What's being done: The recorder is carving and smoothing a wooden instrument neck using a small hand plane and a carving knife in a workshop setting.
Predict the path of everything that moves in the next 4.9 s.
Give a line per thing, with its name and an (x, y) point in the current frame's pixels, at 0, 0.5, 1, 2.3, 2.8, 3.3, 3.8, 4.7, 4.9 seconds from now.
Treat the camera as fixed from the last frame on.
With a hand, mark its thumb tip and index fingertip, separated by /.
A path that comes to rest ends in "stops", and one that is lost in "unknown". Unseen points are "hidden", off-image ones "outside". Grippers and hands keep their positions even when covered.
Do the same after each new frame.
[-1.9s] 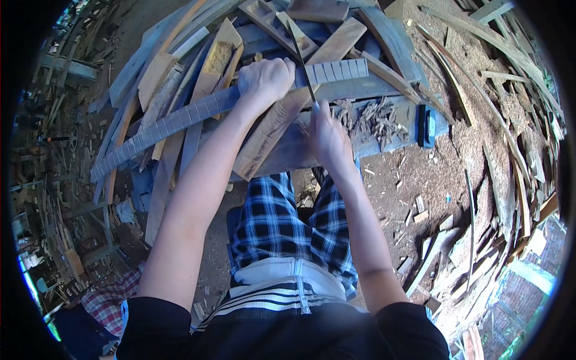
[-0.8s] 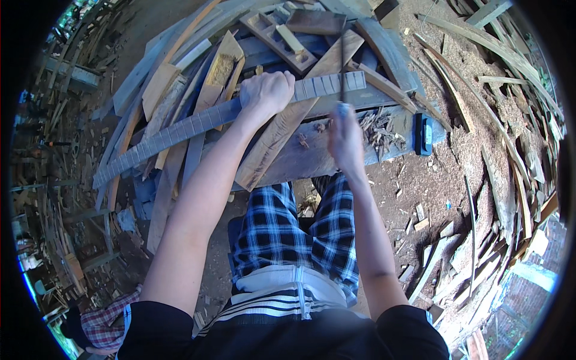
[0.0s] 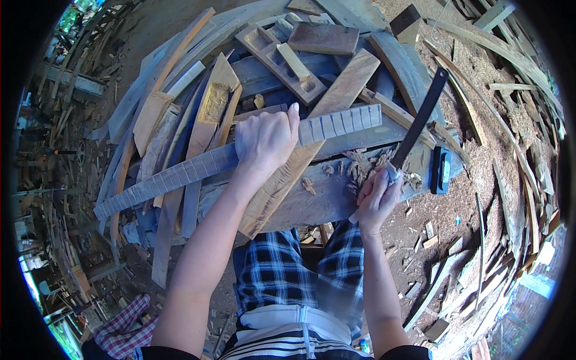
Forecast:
long wooden strip with cross slots: (228, 157) (219, 155) (177, 165) (214, 168) (213, 170) stops
thin hand saw with taped handle: (409, 139) (373, 135) (376, 129) (318, 146) (304, 158) (301, 161) (303, 161) (299, 149) (299, 162)
left hand: (297, 109)/(276, 135) (305, 109)/(289, 123) (239, 109)/(228, 138) (288, 116)/(275, 137) (285, 121)/(275, 137) unknown
right hand: (386, 170)/(377, 170) (362, 174)/(363, 174) (364, 167)/(364, 167) (323, 185)/(331, 187) (313, 198)/(319, 195) (314, 212)/(318, 206) (309, 202)/(317, 197) (310, 190)/(314, 183) (312, 206)/(317, 196)

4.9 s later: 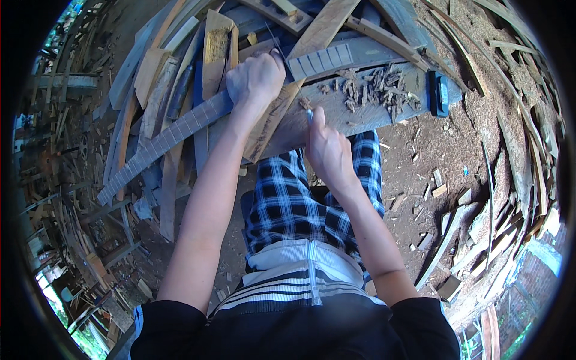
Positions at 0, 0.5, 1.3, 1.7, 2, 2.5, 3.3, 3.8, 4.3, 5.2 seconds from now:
thin hand saw with taped handle: (296, 87) (293, 71) (292, 64) (293, 64) (296, 72) (295, 71) (302, 84) (294, 67) (301, 76) (322, 79)
left hand: (273, 51)/(263, 71) (276, 51)/(267, 71) (278, 50)/(267, 69) (277, 49)/(266, 69) (275, 51)/(266, 69) (277, 50)/(269, 67) (277, 52)/(270, 71) (273, 51)/(267, 70) (279, 53)/(277, 74) (298, 69)/(299, 71)
right hand: (313, 129)/(318, 119) (307, 109)/(311, 99) (305, 102)/(310, 93) (306, 104)/(312, 98) (304, 108)/(314, 103) (303, 108)/(311, 105) (314, 118)/(322, 117) (307, 103)/(312, 97) (310, 108)/(319, 107) (328, 119)/(331, 108)

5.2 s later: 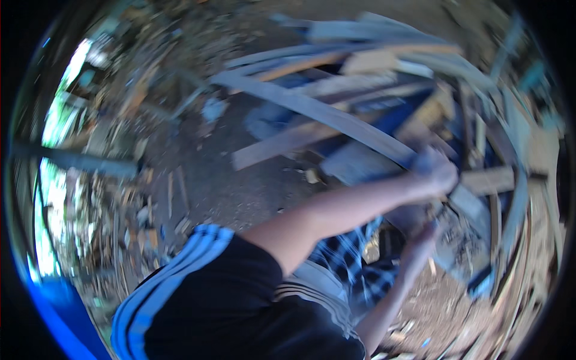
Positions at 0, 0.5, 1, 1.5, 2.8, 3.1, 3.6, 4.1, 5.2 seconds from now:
long wooden strip with cross slots: (378, 140) (378, 132) (361, 117) (369, 132) (370, 109) (394, 122) (377, 140) (380, 144) (376, 139)
thin hand saw with taped handle: (443, 200) (452, 196) (455, 198) (453, 205) (433, 177) (444, 196) (440, 196) (432, 193) (440, 176)
left hand: (441, 180)/(438, 180) (445, 177)/(443, 175) (459, 176)/(446, 175) (446, 175)/(439, 176) (425, 129)/(409, 122) (440, 132)/(417, 122) (443, 152)/(422, 150) stops
right hand: (420, 226)/(427, 221) (434, 218)/(430, 219) (435, 220)/(434, 219) (432, 222)/(428, 219) (412, 219)/(416, 216) (418, 222)/(424, 224) (410, 231)/(417, 233) (409, 231)/(418, 228) (419, 212)/(424, 214)

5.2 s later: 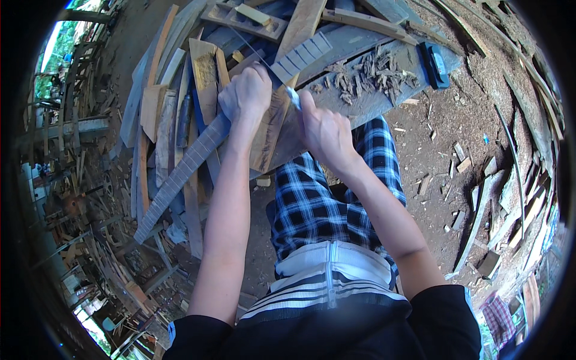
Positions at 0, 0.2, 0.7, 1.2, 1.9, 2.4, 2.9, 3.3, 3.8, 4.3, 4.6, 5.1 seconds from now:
thin hand saw with taped handle: (276, 77) (285, 91) (276, 68) (281, 83) (275, 73) (281, 86) (289, 91) (289, 92) (287, 84) (284, 74) (300, 79) (281, 83)
right hand: (307, 116)/(313, 112) (314, 127)/(319, 121) (307, 112)/(311, 105) (314, 124)/(317, 117) (306, 113)/(310, 104) (314, 124)/(318, 117) (317, 128)/(321, 116) (319, 130)/(322, 121) (314, 123)/(320, 113) (314, 114)/(320, 107) (324, 119)/(332, 116) (315, 123)/(319, 113)

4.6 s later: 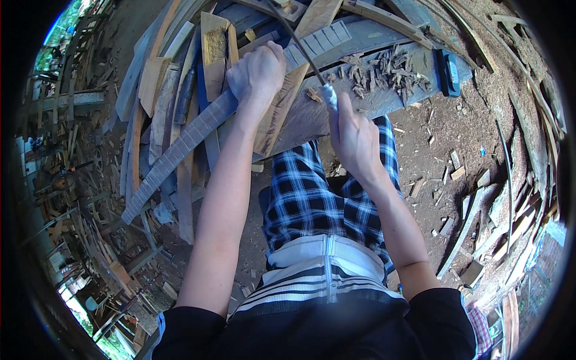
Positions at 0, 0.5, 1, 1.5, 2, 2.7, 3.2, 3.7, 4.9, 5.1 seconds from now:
thin hand saw with taped handle: (313, 66) (292, 67) (296, 71) (301, 79) (292, 68) (286, 55) (288, 59) (294, 74) (293, 67) (295, 57)
right hand: (333, 109)/(341, 107) (323, 112)/(328, 102) (323, 114)/(328, 105) (330, 123)/(337, 115) (321, 109)/(326, 103) (313, 98)/(319, 92) (317, 102)/(321, 97) (320, 113)/(325, 102) (317, 111)/(323, 99) (317, 100)/(322, 92)

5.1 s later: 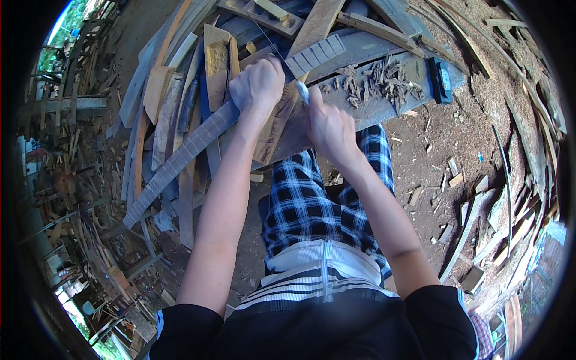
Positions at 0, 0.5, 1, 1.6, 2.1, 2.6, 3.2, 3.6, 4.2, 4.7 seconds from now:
thin hand saw with taped handle: (290, 70) (282, 61) (287, 76) (296, 77) (286, 59) (284, 54) (302, 85) (296, 78) (296, 73) (293, 68)
right hand: (311, 111)/(316, 103) (305, 105)/(310, 93) (313, 118)/(319, 109) (317, 118)/(323, 111) (311, 107)/(317, 95) (306, 98)/(313, 86) (321, 126)/(328, 112) (316, 119)/(324, 105) (316, 116)/(322, 105) (313, 111)/(321, 105)

